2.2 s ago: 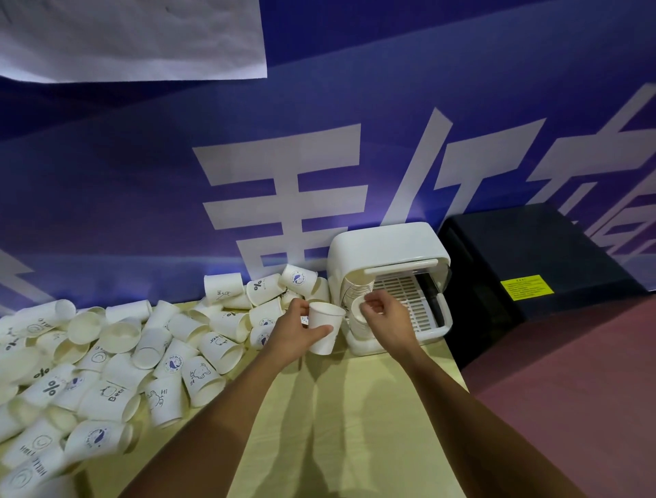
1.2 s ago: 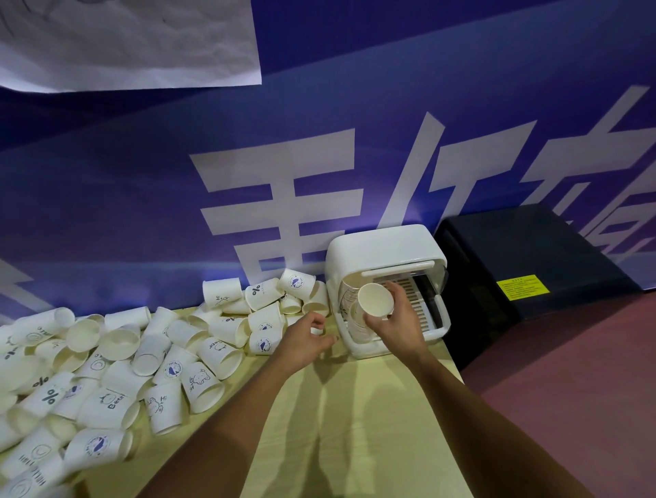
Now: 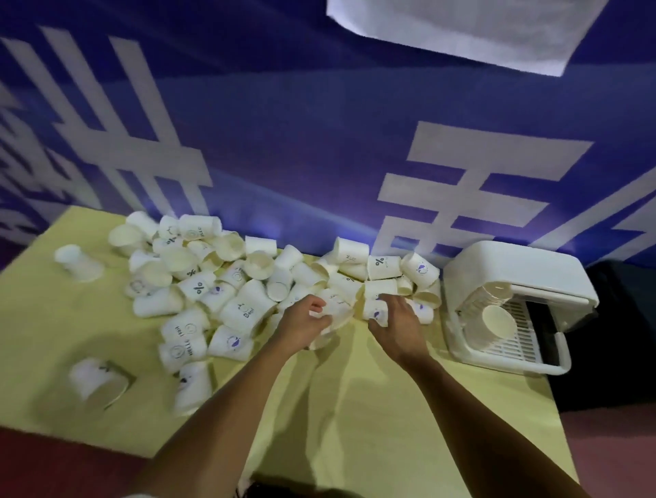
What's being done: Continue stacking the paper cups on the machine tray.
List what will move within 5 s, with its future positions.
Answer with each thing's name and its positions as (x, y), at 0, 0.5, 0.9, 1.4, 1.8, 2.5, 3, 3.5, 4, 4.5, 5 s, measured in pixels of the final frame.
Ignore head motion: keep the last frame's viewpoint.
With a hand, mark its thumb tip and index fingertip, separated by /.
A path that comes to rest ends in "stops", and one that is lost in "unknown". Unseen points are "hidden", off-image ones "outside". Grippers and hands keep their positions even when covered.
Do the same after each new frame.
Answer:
white printed paper cup: (98, 383) (98, 383) (98, 383) (116, 364) (127, 353) (156, 329) (245, 313) (364, 317) (460, 334) (462, 331) (467, 323)
white printed paper cup: (182, 352) (182, 352) (182, 352) (176, 354) (179, 350) (212, 311) (296, 308) (407, 323) (497, 308) (508, 313) (496, 317)
left hand: (333, 316)/(325, 307) (194, 359)/(185, 350) (105, 391)/(100, 373) (95, 380)/(119, 345) (113, 369)/(125, 333) (154, 350)/(147, 313) (251, 333)/(234, 299) (365, 336)/(359, 300) (463, 353)/(452, 317) (464, 348)/(452, 314) (466, 341)/(457, 308)
right hand: (371, 322)/(380, 301) (236, 341)/(244, 310) (147, 359)/(154, 328) (145, 366)/(157, 340) (159, 364)/(158, 331) (192, 325)/(215, 295) (283, 319)/(305, 296) (398, 328)/(424, 310) (501, 319)/(519, 300) (516, 322)/(533, 305) (499, 325)/(519, 309)

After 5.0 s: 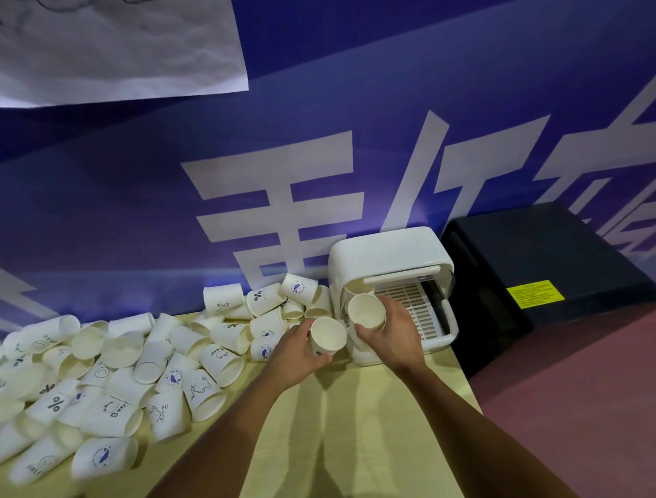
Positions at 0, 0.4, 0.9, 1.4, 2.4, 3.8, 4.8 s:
white printed paper cup: (327, 336) (329, 331) (331, 326) (332, 320) (369, 313) (367, 322) (367, 322)
left hand: (332, 355)/(321, 322) (334, 348)/(323, 315) (338, 343)/(325, 311) (344, 328)/(328, 305) (336, 341)/(327, 319) (212, 378)/(205, 356) outside
right hand: (356, 326)/(377, 300) (358, 329)/(378, 306) (352, 319)/(367, 300) (327, 315)/(337, 306) (360, 323)/(379, 294) (244, 366)/(254, 336) outside

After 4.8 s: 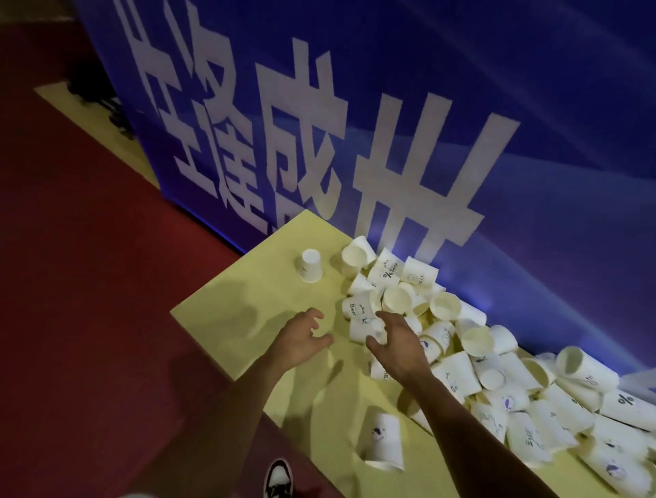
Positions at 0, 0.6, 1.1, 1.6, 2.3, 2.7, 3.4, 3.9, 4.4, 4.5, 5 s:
white printed paper cup: (311, 265) (310, 263) (312, 267) (313, 246) (431, 301) (537, 401) outside outside outside outside outside
white paper cup: (354, 258) (354, 258) (351, 256) (349, 242) (479, 313) (624, 439) outside outside outside outside outside
left hand: (333, 337)/(323, 320) (307, 269)/(302, 252) (314, 271)/(311, 250) (317, 250)/(300, 235) (440, 321)/(427, 271) (578, 442)/(541, 385) outside outside outside outside outside
right hand: (368, 338)/(377, 314) (342, 273)/(351, 258) (341, 262)/(359, 248) (337, 246)/(359, 230) (469, 319)/(502, 302) (614, 452)/(650, 425) outside outside outside outside outside

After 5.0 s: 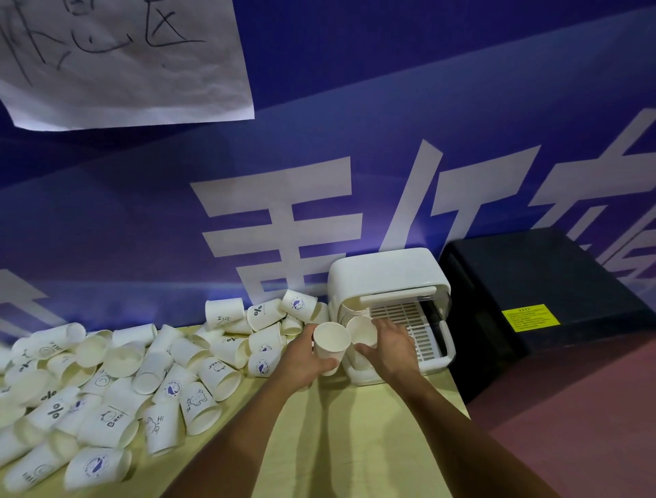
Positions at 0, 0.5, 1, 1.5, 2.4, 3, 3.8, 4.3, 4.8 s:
white printed paper cup: (330, 344) (339, 335) (363, 316) (364, 328) (364, 336) stops
paper cup with blue logo: outside outside outside outside outside outside outside outside (103, 490)
paper cup with blue logo: (97, 467) (97, 467) (97, 467) (97, 467) (97, 467) (97, 467) (87, 470) (89, 476) (117, 457)
left hand: (338, 361)/(324, 330) (348, 349)/(334, 319) (347, 350)/(332, 326) (343, 348)/(331, 328) (286, 362)/(276, 346) (121, 469)/(106, 460) outside outside (111, 486)/(89, 479)
right hand: (356, 340)/(372, 319) (340, 328)/(353, 312) (352, 320)/(375, 291) (356, 342)/(372, 310) (296, 363)/(303, 338) (161, 461)/(173, 425) (92, 485)/(105, 449) outside/(114, 469) (115, 478)/(133, 429)

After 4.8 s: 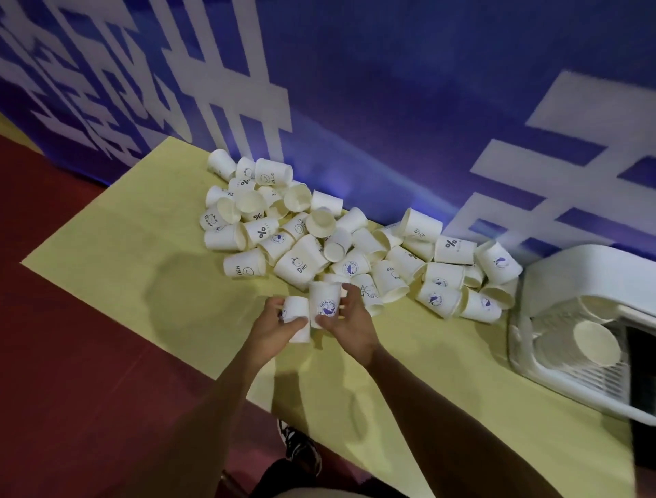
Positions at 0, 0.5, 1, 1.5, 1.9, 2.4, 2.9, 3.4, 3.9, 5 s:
paper cup with blue logo: (296, 317) (429, 336) (508, 375) (506, 381) (508, 374) (508, 363) (519, 357) (541, 365) (611, 383) (611, 370)
paper cup with blue logo: (325, 304) (476, 331) (628, 396) (648, 375) (629, 361) (615, 361) (625, 372) outside outside hidden
left hand: (305, 319)/(288, 302) (450, 331)/(423, 312) (513, 368)/(495, 352) (507, 382)/(491, 362) (512, 382)/(486, 370) (514, 377)/(494, 352) (527, 375)/(514, 352) (551, 386)/(528, 360) (549, 390)/(533, 372) (536, 372)/(518, 360)
right hand: (317, 318)/(336, 288) (465, 342)/(488, 311) (605, 398)/(642, 386) (623, 385)/outside (601, 367)/(645, 351) (584, 374)/(617, 357) (591, 370)/(629, 367) (583, 371)/(578, 367) (628, 389)/(645, 377) (607, 373)/(638, 367)

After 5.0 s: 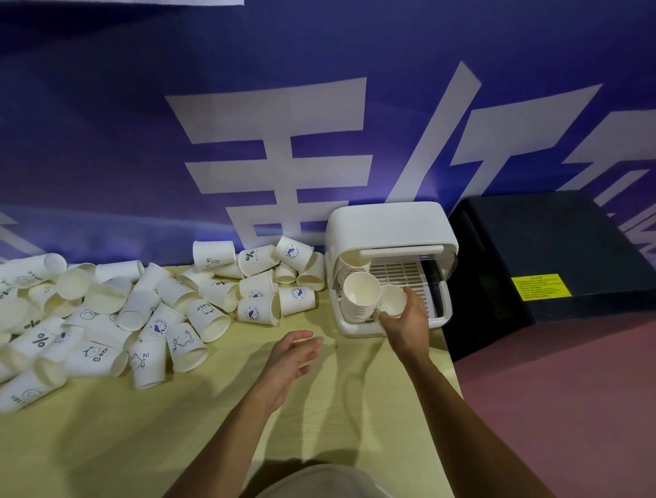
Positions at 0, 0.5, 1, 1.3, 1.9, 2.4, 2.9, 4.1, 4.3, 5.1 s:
paper cup with black lettering: (214, 255) (214, 255) (214, 255) (213, 250) (215, 253) (226, 258) (257, 273) (315, 275) (330, 274) (322, 297)
paper cup with blue logo: (293, 253) (293, 253) (293, 253) (289, 253) (287, 255) (275, 238) (303, 262) (405, 271) (405, 280) (393, 300)
left hand: (322, 341)/(316, 335) (281, 313)/(275, 309) (225, 261)/(226, 267) (215, 234)/(222, 250) (211, 240)/(217, 255) (222, 244)/(226, 257) (261, 267)/(245, 268) (325, 281)/(306, 261) (342, 280)/(322, 258) (335, 304)/(315, 278)
right hand: (379, 308)/(403, 289) (306, 292)/(310, 265) (276, 269)/(286, 245) (278, 261)/(288, 237) (277, 257)/(285, 239) (257, 245)/(273, 220) (293, 271)/(308, 237) (387, 297)/(414, 260) (399, 300)/(420, 274) (399, 298)/(402, 285)

